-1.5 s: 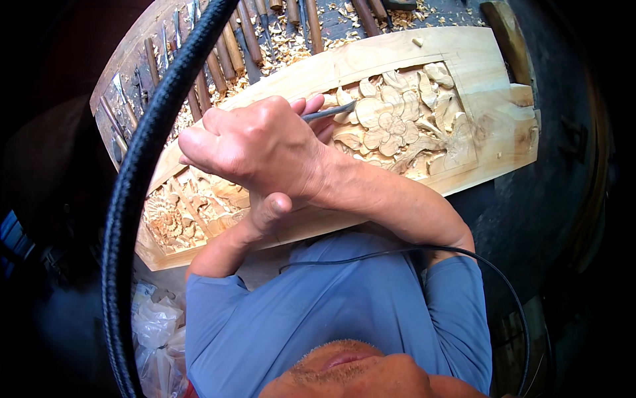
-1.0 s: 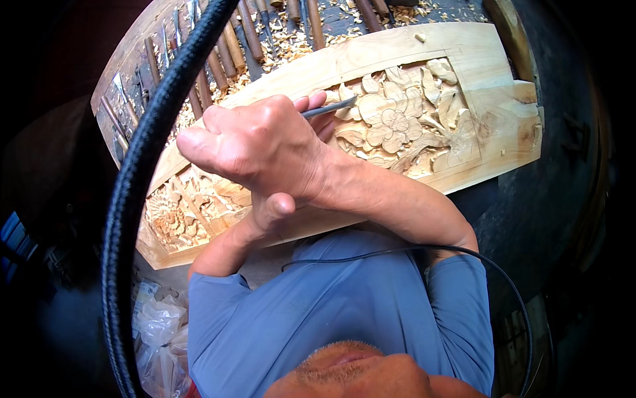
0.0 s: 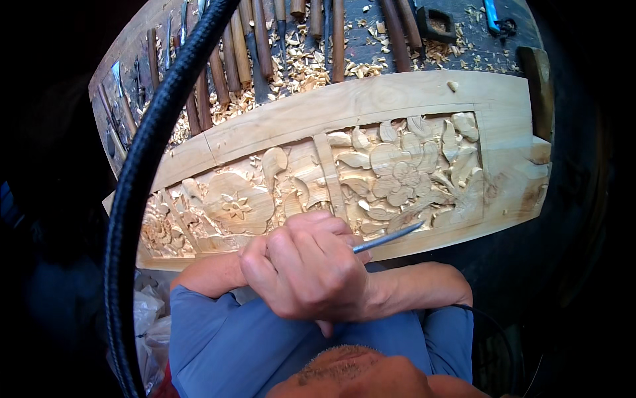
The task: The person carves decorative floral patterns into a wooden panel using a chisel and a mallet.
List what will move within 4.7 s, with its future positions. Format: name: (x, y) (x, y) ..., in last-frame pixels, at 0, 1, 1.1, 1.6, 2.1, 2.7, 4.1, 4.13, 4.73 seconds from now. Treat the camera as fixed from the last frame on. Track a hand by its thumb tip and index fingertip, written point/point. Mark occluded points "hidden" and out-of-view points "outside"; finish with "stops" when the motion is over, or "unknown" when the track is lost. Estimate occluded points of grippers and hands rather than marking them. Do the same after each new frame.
wood-handled carving chisel: (366, 246) (353, 257) (370, 250) (418, 199) (389, 209) (384, 213) (383, 206) (384, 208) (389, 220)
left hand: (349, 319)/(348, 240) (363, 227)/(358, 218) (368, 220)/(361, 210) (433, 254)/(446, 231) (428, 272)/(398, 234) (421, 286)/(403, 235) (433, 211)/(453, 192) (432, 214)/(455, 195) (439, 229)/(466, 203)
right hand: (274, 257)/(279, 250) (327, 334)/(355, 313) (373, 287)/(384, 274) (419, 228)/(423, 215) (398, 246)/(397, 252) (386, 252)/(385, 246) (335, 332)/(368, 282) (338, 325)/(369, 283) (378, 247)/(407, 231)

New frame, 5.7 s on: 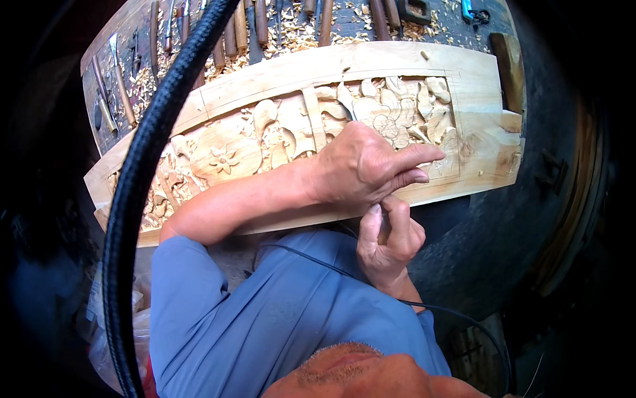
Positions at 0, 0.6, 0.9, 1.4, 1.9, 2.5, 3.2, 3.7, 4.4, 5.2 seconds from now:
wood-handled carving chisel: (368, 169) (370, 173) (367, 169) (373, 163) (369, 162) (366, 164) (475, 40) (469, 28) (337, 39) (321, 34)
left hand: (417, 179)/(436, 158) (417, 163)/(439, 143) (416, 159)/(440, 143) (417, 158)/(438, 141) (413, 153)/(429, 134) (414, 166)/(432, 138) (398, 159)/(424, 154) (402, 154)/(422, 153) (362, 73)/(349, 45) (339, 53)/(342, 45)
right hand: (373, 204)/(377, 198) (382, 283)/(400, 222) (361, 302)/(374, 226) (359, 307)/(374, 242) (354, 276)/(368, 222) (377, 201)/(399, 191) (483, 45)/(480, 40) (478, 23)/(489, 22) outside outside

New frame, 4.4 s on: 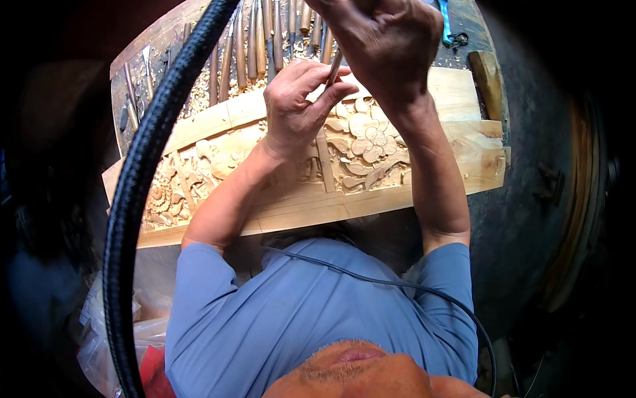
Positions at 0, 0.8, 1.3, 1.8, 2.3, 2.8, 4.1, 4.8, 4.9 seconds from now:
wood-handled carving chisel: (336, 64) (325, 61) (325, 67) (325, 67) (329, 87) (332, 87) (333, 80) (300, 76) (295, 75)
left hand: (356, 91)/(346, 70) (339, 77)/(341, 71) (337, 80)/(339, 74) (335, 82)/(339, 75) (330, 78)/(337, 73) (324, 72)/(333, 71) (332, 65)/(328, 68) (323, 87)/(322, 70) (317, 90)/(313, 74)
right hand: outside outside/(287, 4) outside/(282, 11) outside/(285, 11) outside/(292, 20) outside/(279, 9) outside/(287, 14) (258, 11)/(278, 11) (255, 18)/(276, 11)

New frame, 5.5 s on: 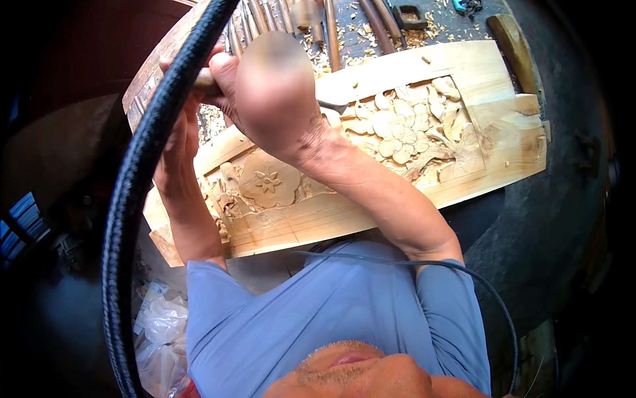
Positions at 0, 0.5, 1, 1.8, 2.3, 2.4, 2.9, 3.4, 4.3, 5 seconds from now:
wood-handled carving chisel: (263, 92) (283, 90) (290, 86) (286, 87) (294, 91) (296, 92) (289, 88) (295, 89) (283, 88) (292, 81)
left hand: (163, 71)/(213, 55) (198, 13)/(276, 54) (221, 4)/(283, 53) outside/(284, 28) outside/(284, 40) (212, 0)/(277, 35) outside outside/(290, 20) (140, 50)/(287, 40) (165, 9)/(312, 41)
right hand: (221, 87)/(222, 60) (233, 79)/(228, 59) (240, 71)/(240, 60) (236, 81)/(243, 49) (243, 81)/(246, 55) (242, 84)/(245, 59) (233, 82)/(243, 60) (241, 82)/(247, 55) (230, 84)/(225, 60) (235, 72)/(235, 40)

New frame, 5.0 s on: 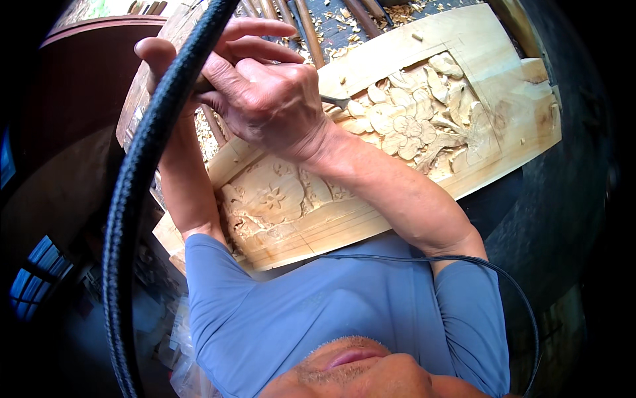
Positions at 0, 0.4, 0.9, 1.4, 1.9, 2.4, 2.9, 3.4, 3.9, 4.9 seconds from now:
wood-handled carving chisel: (270, 92) (276, 92) (270, 104) (274, 99) (271, 99) (270, 99) (280, 97) (277, 97) (291, 96) (264, 94)
left hand: (110, 55)/(284, 41) (183, 44)/(277, 54) (125, 77)/(273, 69) (183, 63)/(255, 55) (172, 64)/(266, 43) (100, 78)/(248, 26) (125, 64)/(272, 30) (99, 62)/(249, 20) (179, 27)/(280, 35) (207, 154)/(278, 59)
right hand: (209, 93)/(198, 60) (228, 78)/(219, 66) (209, 103)/(206, 87) (220, 91)/(210, 76) (216, 93)/(211, 71) (217, 103)/(214, 76) (220, 104)/(217, 77) (222, 101)/(222, 80) (230, 96)/(225, 75) (204, 102)/(199, 63)

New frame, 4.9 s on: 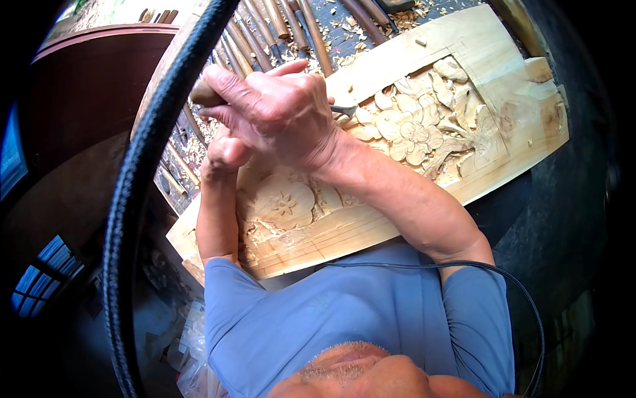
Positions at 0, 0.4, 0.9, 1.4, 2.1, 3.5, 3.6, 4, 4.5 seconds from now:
wood-handled carving chisel: (274, 102) (280, 97) (288, 96) (279, 104) (274, 108) (281, 112) (280, 114) (282, 110) (285, 109)
left hand: (220, 160)/(288, 68) (263, 139)/(279, 78) (277, 132)/(282, 83) (273, 141)/(280, 71) (241, 126)/(271, 71) (241, 126)/(276, 76) (239, 127)/(278, 77) (229, 123)/(284, 82) (240, 116)/(284, 84)
right hand: (217, 110)/(212, 73) (216, 107)/(222, 72) (228, 99)/(240, 73) (226, 120)/(227, 82) (210, 144)/(213, 82) (223, 129)/(217, 89) (224, 130)/(216, 89) (223, 120)/(221, 87) (223, 117)/(228, 83)

